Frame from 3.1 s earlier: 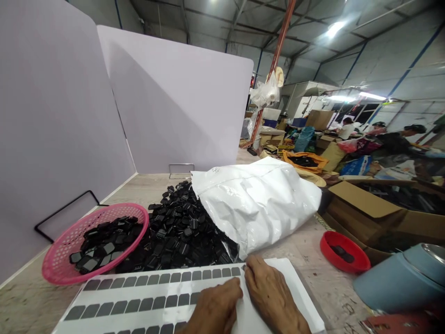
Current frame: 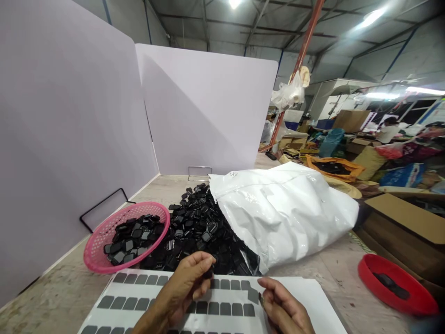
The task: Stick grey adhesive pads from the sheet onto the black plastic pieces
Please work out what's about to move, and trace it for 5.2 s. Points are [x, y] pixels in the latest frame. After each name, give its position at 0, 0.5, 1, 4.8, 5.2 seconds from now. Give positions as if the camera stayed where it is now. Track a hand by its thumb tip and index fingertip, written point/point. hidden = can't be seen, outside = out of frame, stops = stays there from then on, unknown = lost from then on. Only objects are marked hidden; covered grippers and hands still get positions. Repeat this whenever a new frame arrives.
black plastic piece: [211, 269] [231, 307] [239, 320] hidden hidden
grey adhesive pad: [249, 310] hidden hidden [243, 317] [240, 321]
small dark blade tool: hidden hidden [253, 313] [254, 318] [250, 324]
left hand: [213, 256]/[213, 261] [242, 332]/[239, 299] outside/[241, 312] outside/[241, 315] outside/[243, 316]

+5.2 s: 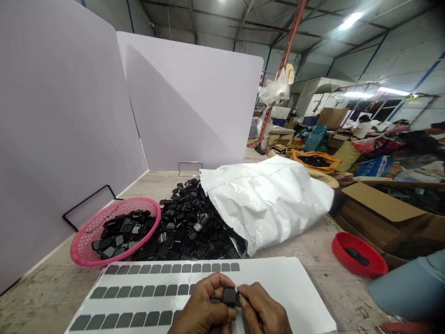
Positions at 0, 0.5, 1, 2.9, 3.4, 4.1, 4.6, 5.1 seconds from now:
black plastic piece: hidden hidden hidden hidden [223, 295] [230, 303] [230, 304] [228, 305]
grey adhesive pad: [235, 267] [235, 267] [235, 267] [249, 292] [242, 294] [232, 296] [230, 302] [227, 300]
small dark blade tool: [238, 297] hidden hidden [256, 293] [250, 294] [242, 296] [238, 303] hidden
left hand: [235, 318]/[232, 291] [231, 289]/[228, 293] [238, 306]/[253, 292] [203, 238]/[202, 242] [228, 303]/[230, 286] [235, 321]/[230, 295] [234, 323]/[233, 295] [231, 300]/[229, 299]
right hand: [244, 299]/[236, 300] [248, 301]/[239, 303] [250, 266]/[244, 271] [258, 291]/[254, 293] unknown

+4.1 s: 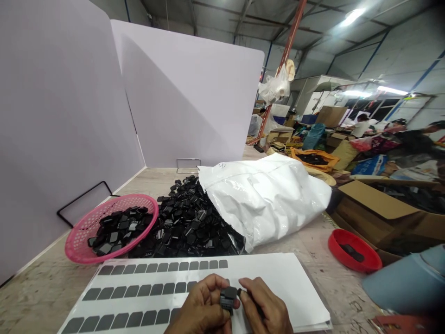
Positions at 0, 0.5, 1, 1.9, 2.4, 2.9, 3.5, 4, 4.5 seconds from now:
grey adhesive pad: [225, 284] [225, 284] [225, 284] [225, 284] [237, 291] [236, 290] [227, 283] hidden hidden
small dark blade tool: [239, 292] [236, 299] hidden hidden hidden hidden [234, 282] hidden hidden
left hand: [232, 317]/[228, 291] [232, 319]/[230, 291] [229, 296]/[227, 295] [220, 276]/[222, 280] [189, 234]/[182, 243] [193, 232]/[189, 236] [197, 234]/[188, 237] [221, 283]/[223, 278] [223, 316]/[223, 289]
right hand: [245, 295]/[238, 287] [243, 300]/[235, 305] [239, 301]/[230, 306] [236, 284]/[231, 290] [246, 287]/[249, 297] [246, 285]/[247, 294] [235, 279]/[229, 272] [231, 315]/[218, 282] unknown

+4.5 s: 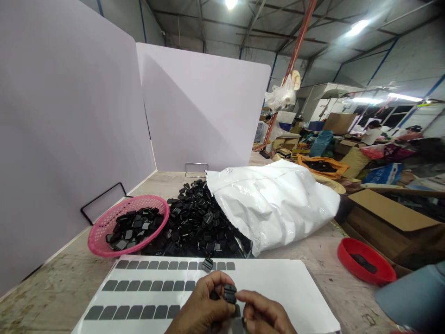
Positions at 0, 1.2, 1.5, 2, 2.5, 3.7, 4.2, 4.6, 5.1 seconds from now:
black plastic piece: [207, 265] [207, 265] [207, 265] [207, 265] [207, 265] [210, 270] [228, 297] [224, 292] [228, 297]
grey adhesive pad: [230, 266] [230, 266] [230, 266] [230, 266] [230, 266] hidden hidden hidden [228, 294]
small dark blade tool: hidden [240, 296] [248, 286] hidden hidden hidden hidden hidden [237, 294]
left hand: [231, 313]/[231, 289] [238, 312]/[235, 290] [228, 281]/[225, 288] [231, 301]/[245, 294] [225, 300]/[238, 302] [198, 264]/[207, 273] [227, 299]/[226, 276] [234, 311]/[230, 284] [235, 316]/[234, 290]

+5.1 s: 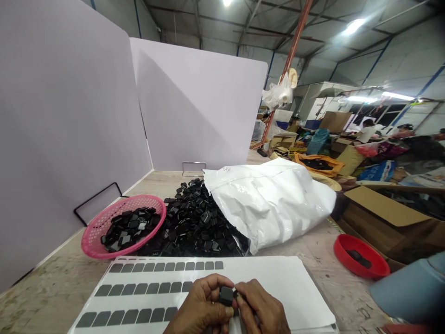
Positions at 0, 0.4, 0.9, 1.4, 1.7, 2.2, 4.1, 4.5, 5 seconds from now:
black plastic piece: hidden hidden hidden hidden hidden hidden [221, 278] [228, 284] [233, 301]
small dark blade tool: [235, 293] [235, 298] [255, 293] [240, 305] [242, 306] hidden [237, 303] [240, 303] [244, 303]
left hand: [233, 315]/[232, 289] [230, 320]/[235, 293] [220, 269]/[218, 275] [234, 282]/[231, 292] [233, 282]/[231, 292] [232, 282]/[232, 292] [219, 269]/[216, 274] [225, 278]/[224, 283] [227, 306]/[230, 283]
right hand: [243, 297]/[234, 296] [243, 300]/[234, 304] [261, 295]/[254, 297] [249, 307]/[242, 312] [247, 306]/[244, 314] [240, 310]/[237, 316] [240, 301]/[231, 273] [239, 314]/[226, 281] unknown

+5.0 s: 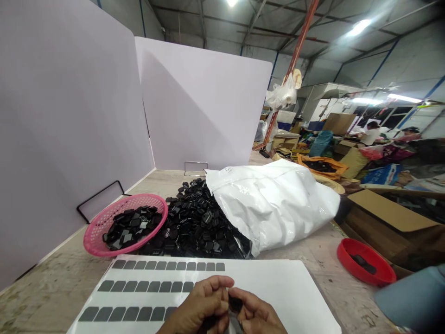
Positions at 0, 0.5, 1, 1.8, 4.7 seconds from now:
black plastic piece: [235, 303] [228, 292] [232, 301] [231, 301] hidden
grey adhesive pad: [239, 307] [242, 307] [232, 299] [231, 298] hidden
small dark blade tool: [246, 306] [249, 307] [242, 299] [240, 300] [244, 287]
left hand: [228, 309]/[231, 285] [232, 308]/[231, 283] [232, 323]/[235, 293] [232, 325]/[235, 294] [136, 278]/[127, 251]

